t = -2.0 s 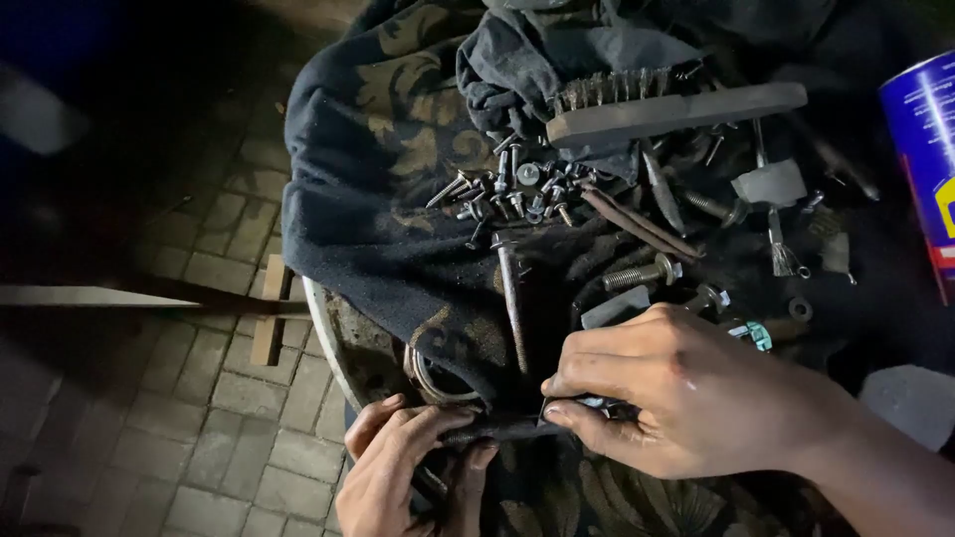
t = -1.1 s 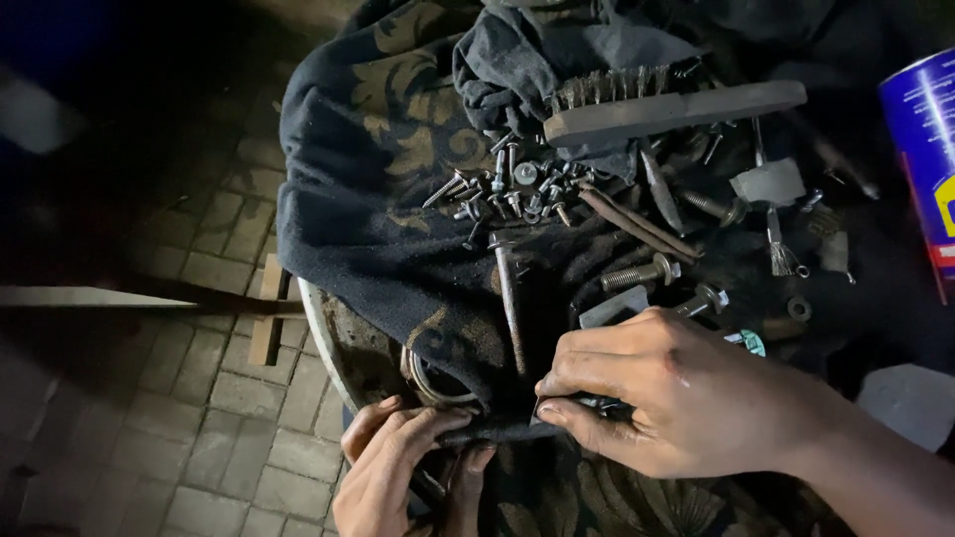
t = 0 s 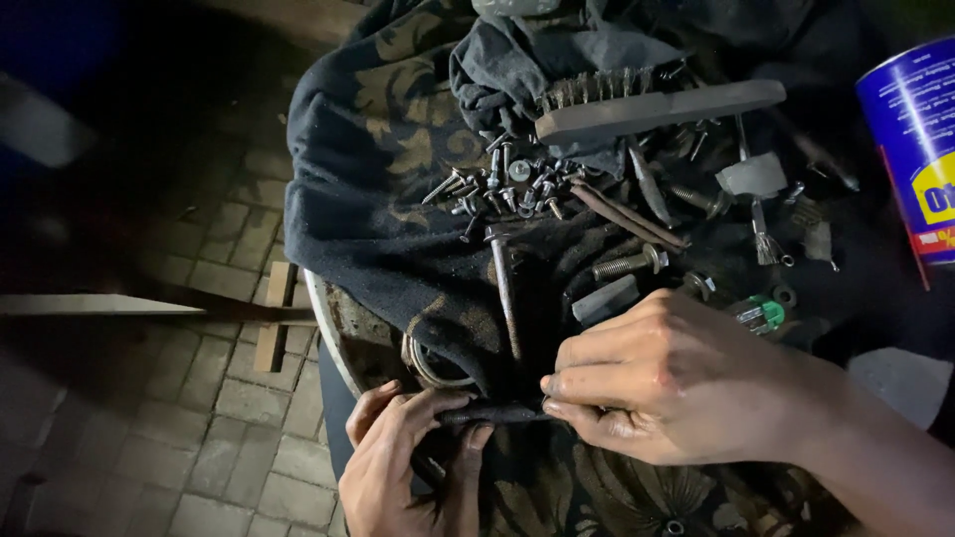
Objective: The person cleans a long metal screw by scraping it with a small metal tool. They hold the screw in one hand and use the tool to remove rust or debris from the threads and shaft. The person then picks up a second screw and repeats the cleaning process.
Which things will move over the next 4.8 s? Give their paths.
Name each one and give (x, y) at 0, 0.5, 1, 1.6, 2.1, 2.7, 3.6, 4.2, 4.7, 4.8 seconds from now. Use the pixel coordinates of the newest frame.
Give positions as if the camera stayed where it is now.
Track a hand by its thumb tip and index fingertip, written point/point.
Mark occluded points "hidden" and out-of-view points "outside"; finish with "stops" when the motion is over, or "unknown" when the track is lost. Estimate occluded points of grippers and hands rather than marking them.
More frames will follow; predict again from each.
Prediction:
long dark metal screw: (492, 415) (490, 411) (488, 410) (492, 416) (492, 409) (492, 407) (493, 407) (500, 401) stops
utility knife with green end cap: (757, 316) (746, 311) (745, 310) (737, 306) (748, 304) (751, 303) (753, 298) (753, 293) stops
left hand: (475, 412)/(467, 407) (476, 409)/(460, 397) (481, 409)/(464, 400) (481, 421)/(444, 405) (484, 412)/(461, 398) stops
right hand: (548, 405)/(567, 409) (546, 397)/(560, 397) (545, 391)/(571, 398) (545, 398)/(551, 399) (550, 392)/(550, 388) (552, 383)/(564, 390) (552, 385)/(578, 396) (559, 387)/(565, 385) (562, 374)/(572, 377) (558, 378)/(564, 380)

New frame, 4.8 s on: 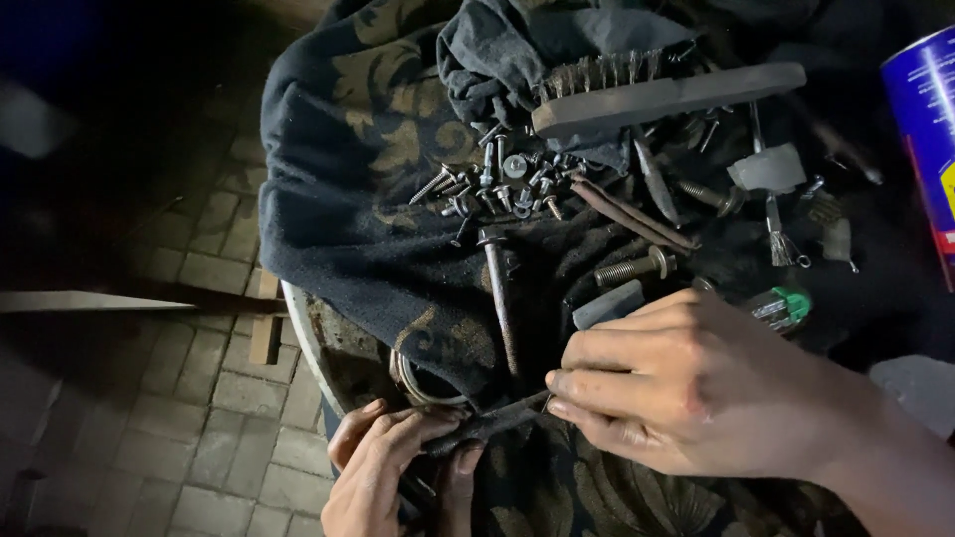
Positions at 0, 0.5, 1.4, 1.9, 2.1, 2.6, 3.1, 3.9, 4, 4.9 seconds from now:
long dark metal screw: (492, 421) (492, 421) (497, 424) (499, 422) (498, 416) (500, 395) stops
utility knife with green end cap: (777, 310) (776, 313) (771, 310) (765, 302) (776, 304) (767, 314) (769, 340) (763, 344) (780, 331) (782, 354)
left hand: (471, 431)/(454, 421) (468, 425)/(454, 424) (472, 438)/(457, 436) (473, 446)/(450, 429) (472, 440)/(453, 439) (471, 444)/(451, 461) (477, 441)/(457, 455) (472, 442)/(457, 463) (473, 441)/(455, 464) (477, 435)/(463, 453)
right hand: (556, 405)/(562, 406) (564, 408)/(559, 418) (555, 390)/(565, 396) (556, 391)/(566, 394) (558, 388)/(536, 357) (550, 369)/(559, 335) (543, 361)/(580, 369) (530, 384)/(570, 384) (553, 358)/(579, 358) (536, 354)/(567, 358)

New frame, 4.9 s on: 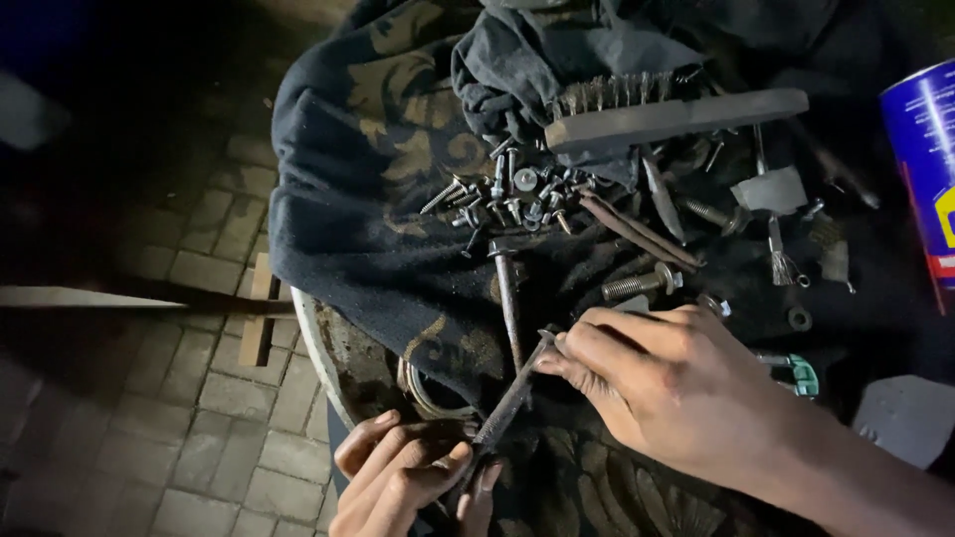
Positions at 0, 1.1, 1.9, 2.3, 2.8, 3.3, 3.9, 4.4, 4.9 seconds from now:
utility knife with green end cap: (789, 371) (803, 364) (802, 366) (791, 369) (776, 356) (784, 367) (788, 365) (781, 390) (764, 387)
right hand: (546, 365)/(577, 370) (556, 365)/(591, 374) (570, 382)/(578, 377) (554, 359)/(598, 371) (546, 395)/(560, 385) (549, 358)/(590, 362) (547, 353)/(610, 369) (540, 385)/(560, 377) (531, 397)/(571, 407)

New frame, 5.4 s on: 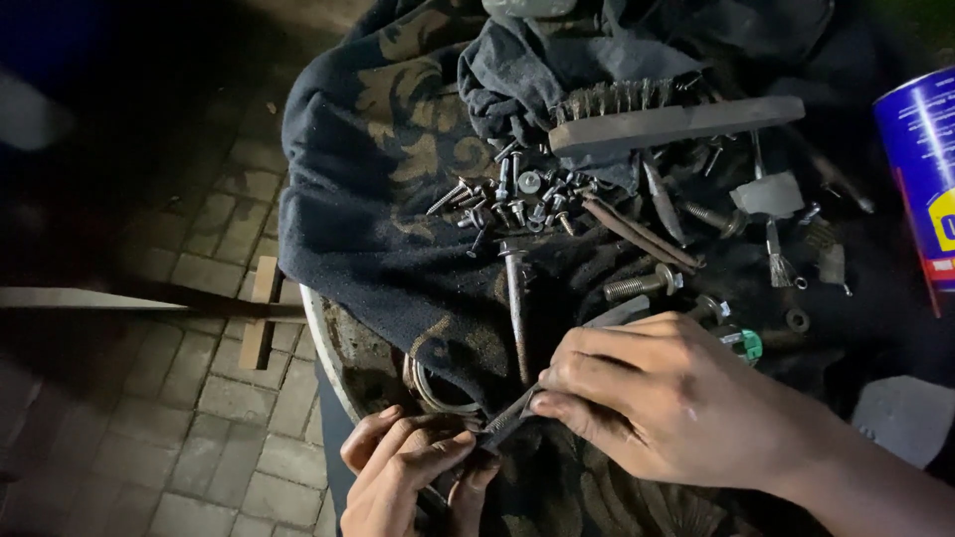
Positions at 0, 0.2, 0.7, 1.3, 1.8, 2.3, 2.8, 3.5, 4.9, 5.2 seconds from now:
utility knife with green end cap: (739, 346) (748, 339) (741, 345) (742, 347) (739, 334) (739, 336) (744, 322) (779, 324) (783, 324) (769, 322)
right hand: (540, 407)/(560, 402) (544, 415)/(546, 397) (535, 422)/(536, 398) (528, 423)/(536, 397) (549, 409)/(548, 414) (542, 415)/(542, 392) (549, 409)/(547, 412) (583, 417)/(560, 401) (572, 422)/(567, 405) (558, 420)/(557, 404)

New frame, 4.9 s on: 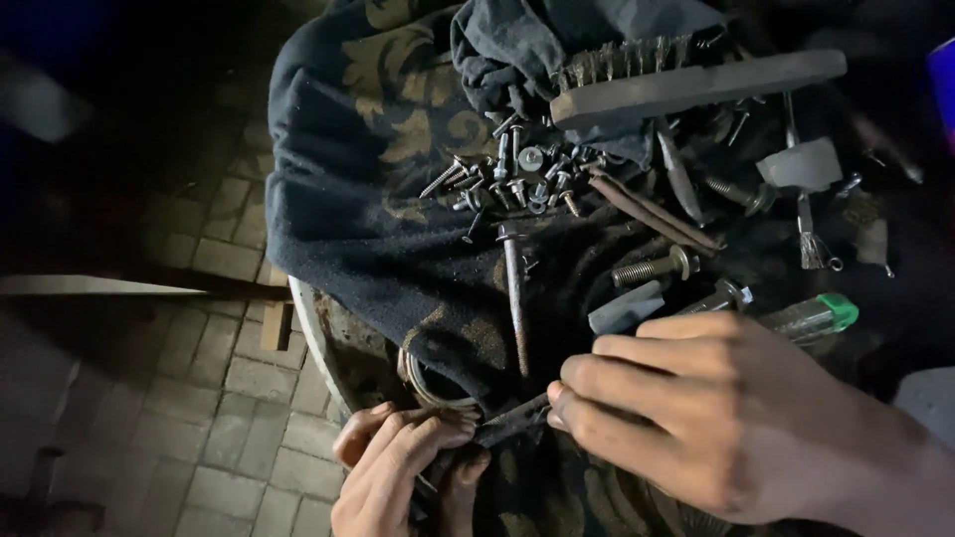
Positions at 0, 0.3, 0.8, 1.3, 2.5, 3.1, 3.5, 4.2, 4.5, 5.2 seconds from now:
long dark metal screw: (507, 424) (505, 427) (510, 429) (511, 473) (463, 529) (467, 532) (464, 532) (483, 530) (486, 530) outside
utility knife with green end cap: (806, 319) (790, 316) (784, 310) (729, 327) (646, 414) (661, 414) (667, 411) (667, 406) (694, 412) (667, 397)
left hand: (474, 438)/(467, 435) (474, 437)/(465, 432) (473, 446)/(470, 432) (473, 465)/(475, 464) outside/(452, 510) outside/(449, 513) outside/(449, 514) outside/(470, 507) (475, 536)/(467, 519) outside/(472, 520)
right hand: (567, 423)/(562, 405) (552, 421)/(551, 404) (565, 410)/(557, 386) (538, 442)/(538, 421) (493, 528)/(498, 498) (498, 525)/(507, 508) outside/(510, 519) (496, 519)/(520, 498) (500, 516)/(535, 498) (511, 525)/(533, 529)

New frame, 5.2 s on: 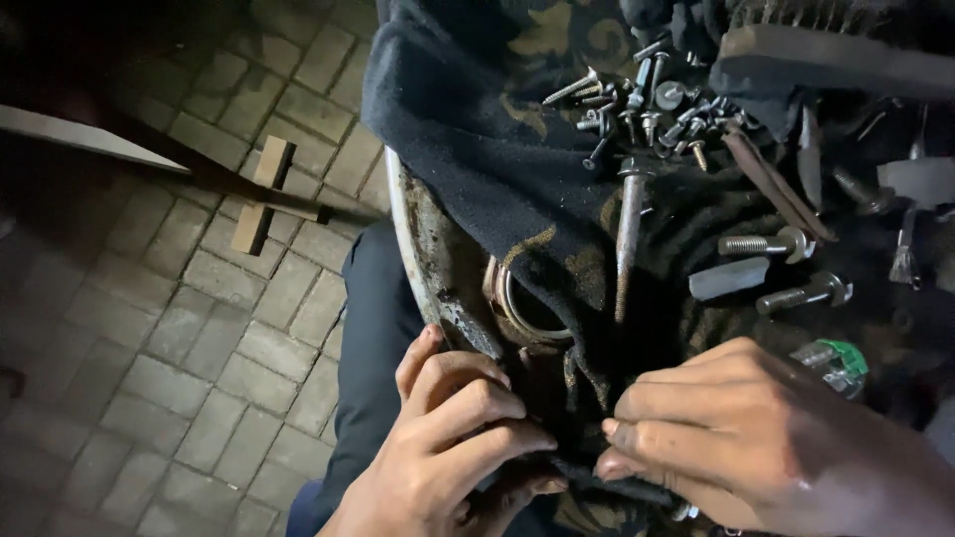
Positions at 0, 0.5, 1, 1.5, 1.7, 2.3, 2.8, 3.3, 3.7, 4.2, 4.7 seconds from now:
long dark metal screw: (582, 473) (571, 468) (573, 462) (572, 468) (573, 458) (577, 459) (575, 455) (585, 459) (587, 451) stops
utility knife with green end cap: (828, 365) (842, 376) (843, 365) (853, 360) (877, 368) (879, 370) (901, 379) (908, 369) (914, 368) (910, 368) (889, 360)
left hand: (559, 479)/(550, 452) (552, 474)/(548, 454) (552, 474)/(548, 442) (559, 472)/(541, 450) (552, 471)/(550, 441) (559, 469)/(548, 443) (563, 458)/(540, 439) (569, 461)/(534, 447) (569, 451)/(535, 443) (571, 455)/(530, 433) (567, 439)/(541, 430)
right hand: (599, 464)/(629, 471) (591, 465)/(613, 438) (589, 456)/(619, 429) (613, 475)/(643, 480) (609, 476)/(637, 447) (599, 453)/(636, 433) (606, 447)/(639, 446) (624, 493)/(651, 494) (619, 446)/(649, 426) (644, 503)/(638, 465) (606, 432)/(644, 417)

